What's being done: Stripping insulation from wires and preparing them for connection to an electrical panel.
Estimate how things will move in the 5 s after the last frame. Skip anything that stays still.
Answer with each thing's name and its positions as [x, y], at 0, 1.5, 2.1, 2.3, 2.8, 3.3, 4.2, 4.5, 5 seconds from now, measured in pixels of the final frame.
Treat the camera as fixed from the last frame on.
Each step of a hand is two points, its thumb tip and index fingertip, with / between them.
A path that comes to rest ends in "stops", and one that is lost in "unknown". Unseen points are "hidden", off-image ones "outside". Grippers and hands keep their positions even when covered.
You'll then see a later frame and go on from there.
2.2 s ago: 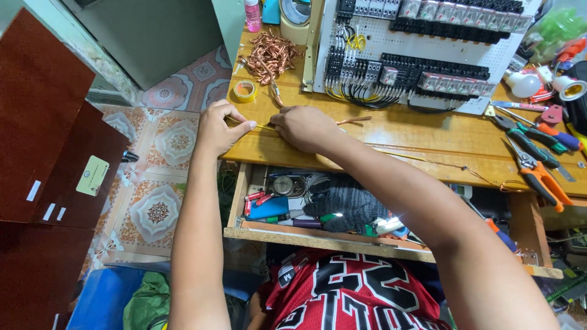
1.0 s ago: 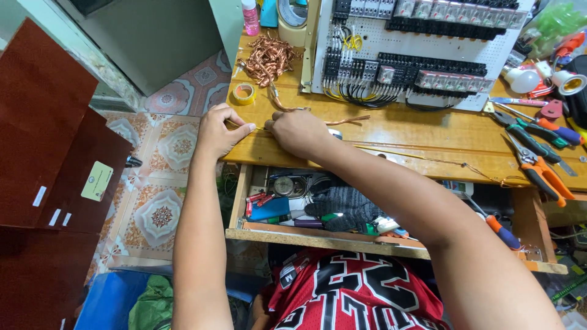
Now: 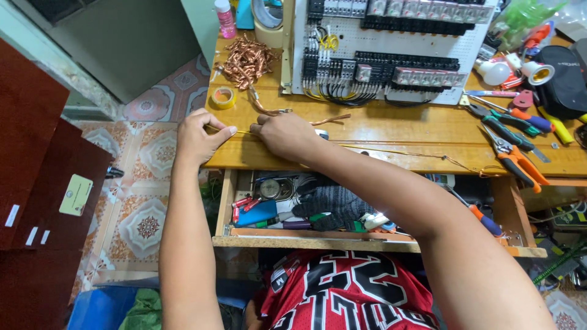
left hand: [234, 130]/[224, 129] [238, 134]/[224, 132] [239, 133]/[222, 131] [238, 133]/[222, 131] [238, 133]/[222, 132] [239, 131]/[236, 130] [240, 130]/[243, 130] [238, 130]/[242, 133] [233, 131]/[240, 137]

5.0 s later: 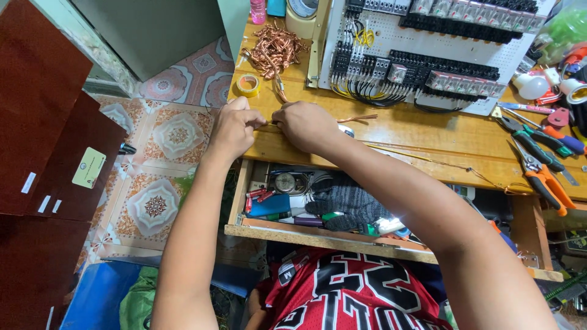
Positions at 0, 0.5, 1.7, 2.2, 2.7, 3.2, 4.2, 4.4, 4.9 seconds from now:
white-grey utility knife: [344, 130] [343, 129] [347, 132] [349, 133] [353, 133] stops
right hand: [281, 123]/[286, 127] [282, 123]/[287, 126] [290, 123]/[293, 129] [292, 125]/[293, 130] [297, 126]/[294, 129] [302, 128]/[297, 130] [294, 128]/[295, 128] stops

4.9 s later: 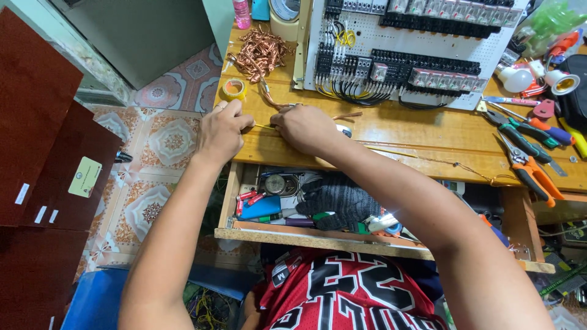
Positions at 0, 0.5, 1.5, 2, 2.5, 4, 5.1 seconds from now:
white-grey utility knife: [342, 131] [343, 131] [341, 135] [341, 136] [344, 136] [347, 149] [346, 148]
left hand: [233, 124]/[249, 129] [233, 128]/[244, 135] [234, 129]/[245, 134] [234, 127]/[245, 134] [235, 128]/[246, 132] [232, 151]/[251, 156] [232, 150]/[247, 155]
right hand: [282, 128]/[284, 128] [280, 129]/[279, 129] [281, 132]/[280, 135] [284, 132]/[281, 135] [288, 133]/[284, 134] [279, 156]/[280, 154] [281, 152]/[284, 153]

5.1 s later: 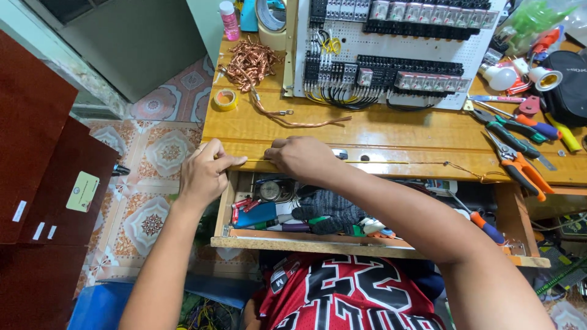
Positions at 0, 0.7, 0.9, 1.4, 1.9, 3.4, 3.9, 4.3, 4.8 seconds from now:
left hand: [226, 161]/[241, 166] [223, 162]/[241, 165] [222, 162]/[241, 166] [224, 164]/[243, 159] [260, 160]/[261, 158] stops
right hand: [274, 161]/[277, 162] [282, 159]/[281, 165] [283, 160]/[281, 165] [287, 164]/[285, 165] [283, 164]/[285, 166] stops

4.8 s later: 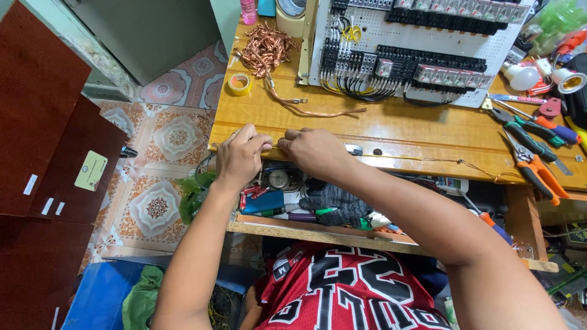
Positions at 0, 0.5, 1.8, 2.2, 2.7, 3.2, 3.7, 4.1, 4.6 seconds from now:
thin yellow wire: [372, 156] [373, 157] [345, 164] [364, 156] [364, 156] [379, 155] [371, 154] [371, 156] [392, 159]
white-grey utility knife: [351, 149] [359, 151] [372, 166] [568, 102] [551, 141] stops
thin black blade: hidden hidden [291, 153] [273, 135] [281, 141] [275, 146] [274, 144] [284, 143] hidden
left hand: [271, 142]/[269, 145] [270, 145]/[269, 145] [271, 153]/[268, 159] [251, 141]/[248, 146] [260, 141]/[257, 143] [266, 144]/[264, 143] [271, 144]/[266, 140] [267, 148]/[266, 147] [254, 146]/[268, 151]
right hand: [288, 150]/[291, 152] [297, 151]/[297, 153] [369, 175]/[368, 158] [545, 98]/[549, 102] [459, 89]/[468, 69] [288, 147]/[287, 127] [277, 147]/[281, 143] [288, 149]/[290, 145] [286, 153]/[291, 150]

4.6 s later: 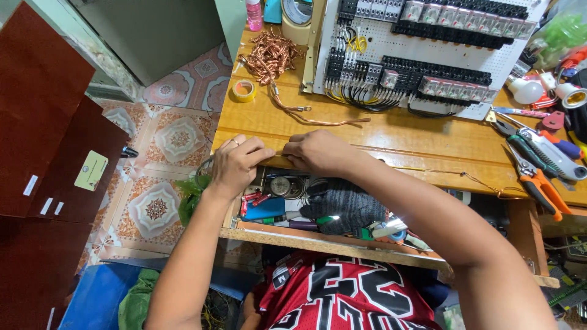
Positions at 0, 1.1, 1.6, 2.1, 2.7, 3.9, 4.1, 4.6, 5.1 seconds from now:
thin yellow wire: [394, 168] [394, 168] [397, 167] [396, 167] [404, 169] [397, 169] [398, 168] [399, 168] [408, 168]
right hand: [289, 159]/[294, 156] [290, 161]/[292, 156] [289, 159]/[291, 154] [292, 159]/[292, 155] [295, 160]/[299, 157] [291, 159]/[293, 156] [291, 160]/[294, 156] [297, 161]/[296, 157] [301, 159]/[299, 158]

